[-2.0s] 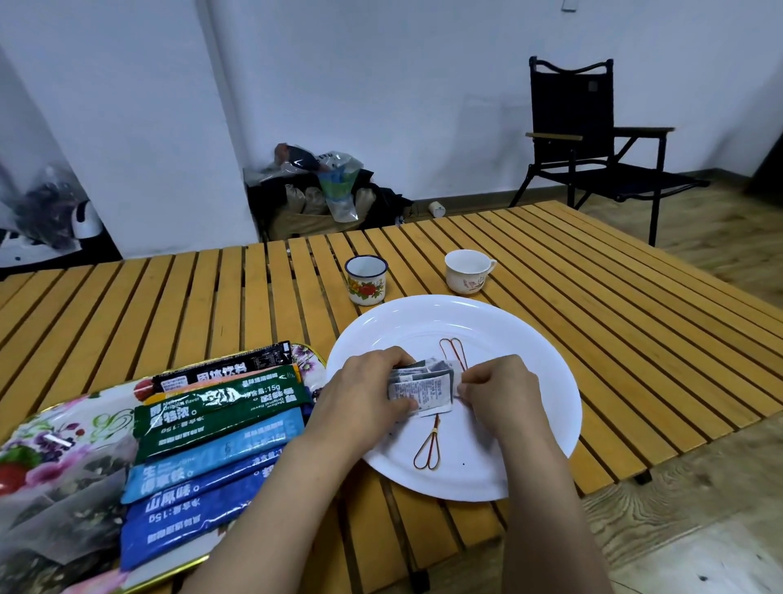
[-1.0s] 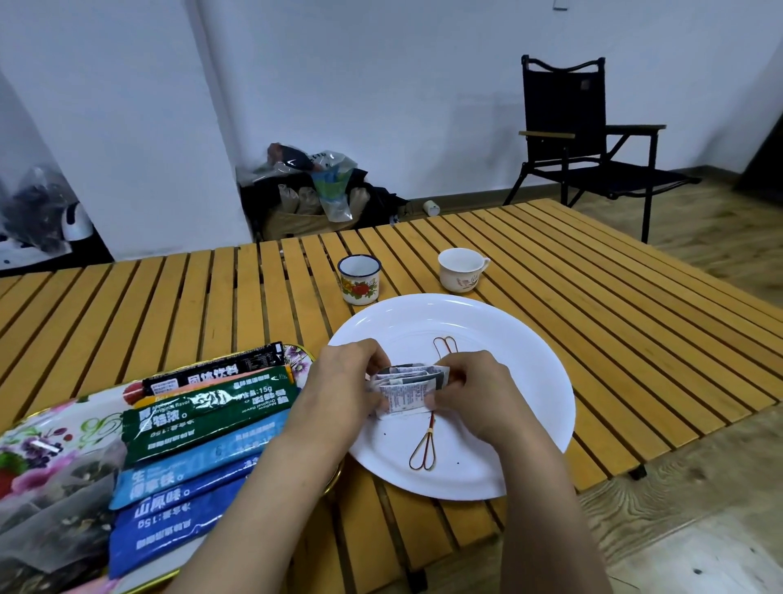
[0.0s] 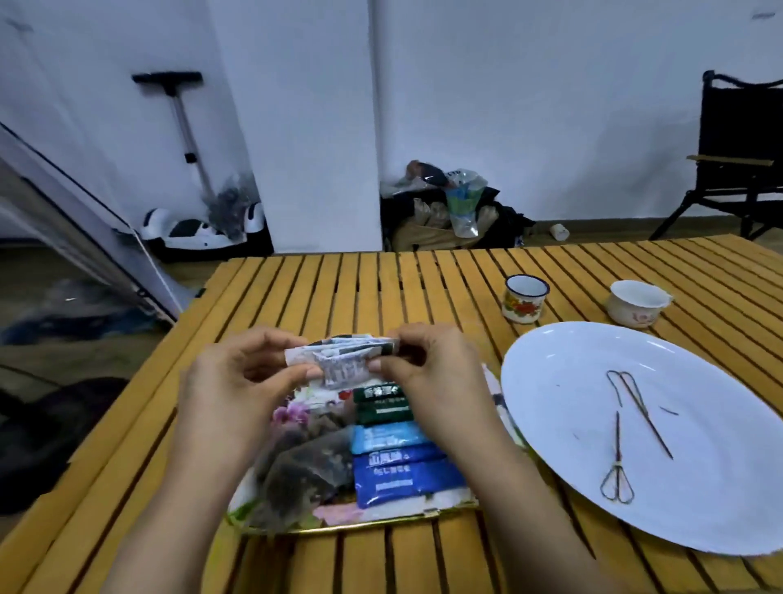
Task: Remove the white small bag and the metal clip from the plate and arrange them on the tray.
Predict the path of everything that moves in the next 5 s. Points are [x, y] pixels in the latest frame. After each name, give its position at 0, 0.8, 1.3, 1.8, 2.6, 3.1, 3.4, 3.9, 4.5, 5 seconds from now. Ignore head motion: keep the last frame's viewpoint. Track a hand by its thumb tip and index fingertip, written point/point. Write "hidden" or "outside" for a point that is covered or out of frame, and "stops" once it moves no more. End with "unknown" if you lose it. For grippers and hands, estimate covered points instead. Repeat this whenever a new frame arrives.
bunch of small white sachets: [343, 360] [290, 397] [295, 392] [307, 377] [317, 379] stops
thin copper-coloured metal clips: [630, 435] [630, 435] [630, 435] [630, 435] [592, 394] [469, 363] [495, 373] [507, 379] [404, 390] [394, 382]
left hand: [322, 370]/[313, 352] [287, 391]/[284, 375] [279, 385]/[287, 374] [284, 368]/[301, 350] [447, 395]/[464, 398] [414, 387]/[430, 324] [456, 383]/[477, 341] [475, 366]/[483, 352] [374, 405]/[375, 369] [338, 382]/[357, 358]
right hand: [370, 357]/[373, 365] [341, 390]/[333, 368] [351, 389]/[331, 342] [387, 358]/[371, 334] [610, 428]/[630, 441] [523, 392]/[528, 396] [539, 398]/[546, 400] [598, 396]/[594, 402] [478, 349]/[457, 342] [430, 373]/[417, 351]

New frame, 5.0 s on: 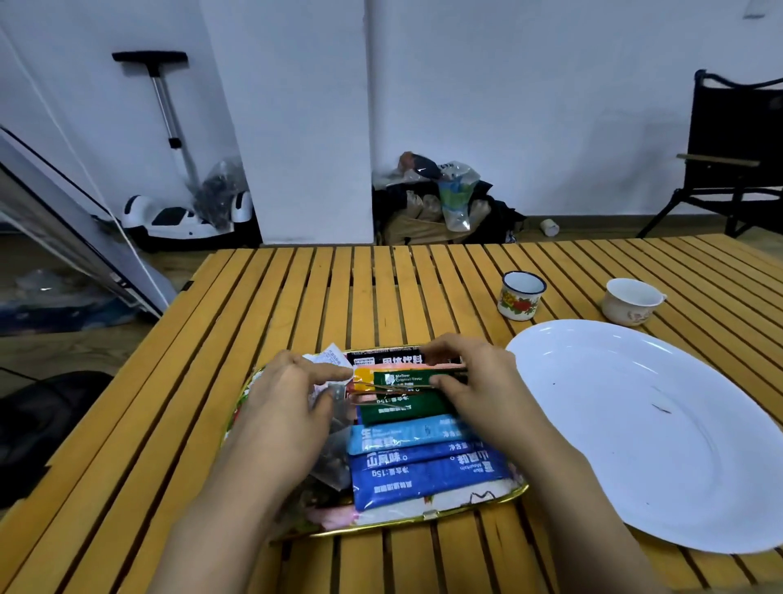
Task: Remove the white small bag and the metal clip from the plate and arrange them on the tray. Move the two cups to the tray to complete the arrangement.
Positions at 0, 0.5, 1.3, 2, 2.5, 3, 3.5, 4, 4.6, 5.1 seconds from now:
thin copper-coloured metal clips: [394, 383] [460, 380] stops
floral tray with gold rim: [373, 441] [376, 439] [448, 428] [432, 420] stops
large white plate: [655, 429] [655, 429] [750, 443] [641, 337] stops
floral enamel cup with dark rim: [521, 295] [521, 295] [521, 295] [521, 295] [510, 294] [501, 297] [354, 316] [337, 322] stops
left hand: [335, 381]/[354, 357] [242, 416]/[233, 426] [318, 399]/[301, 396] [298, 389]/[302, 403] [288, 391]/[298, 398] [288, 394]/[299, 404] [287, 395]/[299, 402] [287, 394]/[299, 399] [298, 399]/[294, 385] [285, 370]/[293, 358]
right hand: [428, 372]/[415, 349] [490, 379]/[484, 371] [573, 400]/[576, 396] [548, 389]/[556, 374] [511, 284]/[522, 267] [483, 294]/[512, 285] [345, 324]/[359, 293] [342, 331]/[351, 276] [593, 329]/[593, 313] [619, 302]/[638, 306]

